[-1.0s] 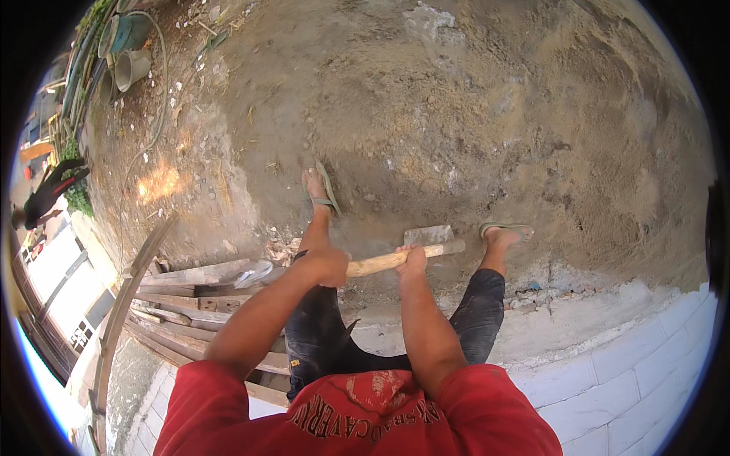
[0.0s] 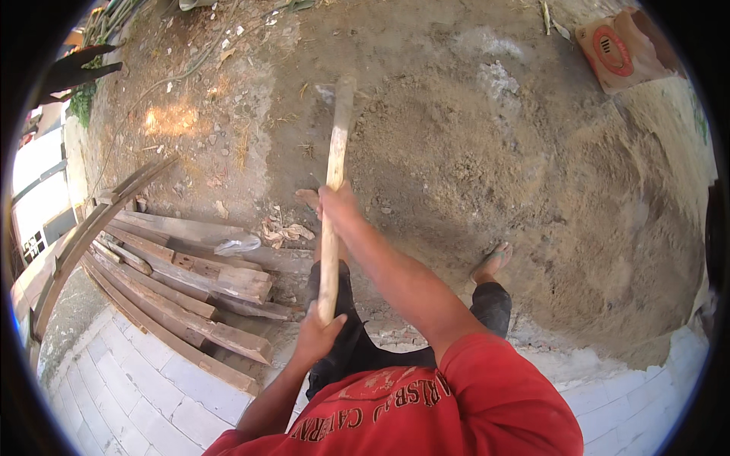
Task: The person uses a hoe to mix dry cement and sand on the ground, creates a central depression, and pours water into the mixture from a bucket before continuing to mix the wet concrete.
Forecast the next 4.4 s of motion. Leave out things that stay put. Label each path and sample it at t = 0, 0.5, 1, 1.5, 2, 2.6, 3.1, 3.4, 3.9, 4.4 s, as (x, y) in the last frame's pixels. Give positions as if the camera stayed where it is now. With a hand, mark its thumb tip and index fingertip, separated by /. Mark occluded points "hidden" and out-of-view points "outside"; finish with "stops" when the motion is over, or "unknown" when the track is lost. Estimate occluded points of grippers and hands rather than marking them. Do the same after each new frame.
wooden-handled hoe: (336, 173) (416, 185) (438, 240) (423, 359) (454, 365) (399, 373) (399, 373) (399, 373) (399, 373) hidden
muddy flip-flop with green straps: (339, 186) (339, 186) (339, 186) (339, 186) (339, 186) (400, 187) (450, 208) (440, 222) (282, 174) (286, 105)
left hand: (346, 314)/(330, 306) (418, 305)/(415, 297) (203, 220)/(209, 221) (249, 318)/(253, 320) (182, 297)/(185, 295) (276, 394)/(277, 384) (247, 374)/(248, 365) (246, 347)/(247, 338) (173, 187)/(189, 185) (117, 139)/(135, 129)
right hand: (326, 188)/(335, 188) (432, 205)/(439, 204) (469, 287)/(482, 282) (435, 341)/(439, 344) (440, 348)/(451, 344) (374, 288)/(391, 267) (416, 267)/(429, 263) (374, 278)/(392, 275) (135, 243)/(154, 229) (67, 146)/(78, 136)

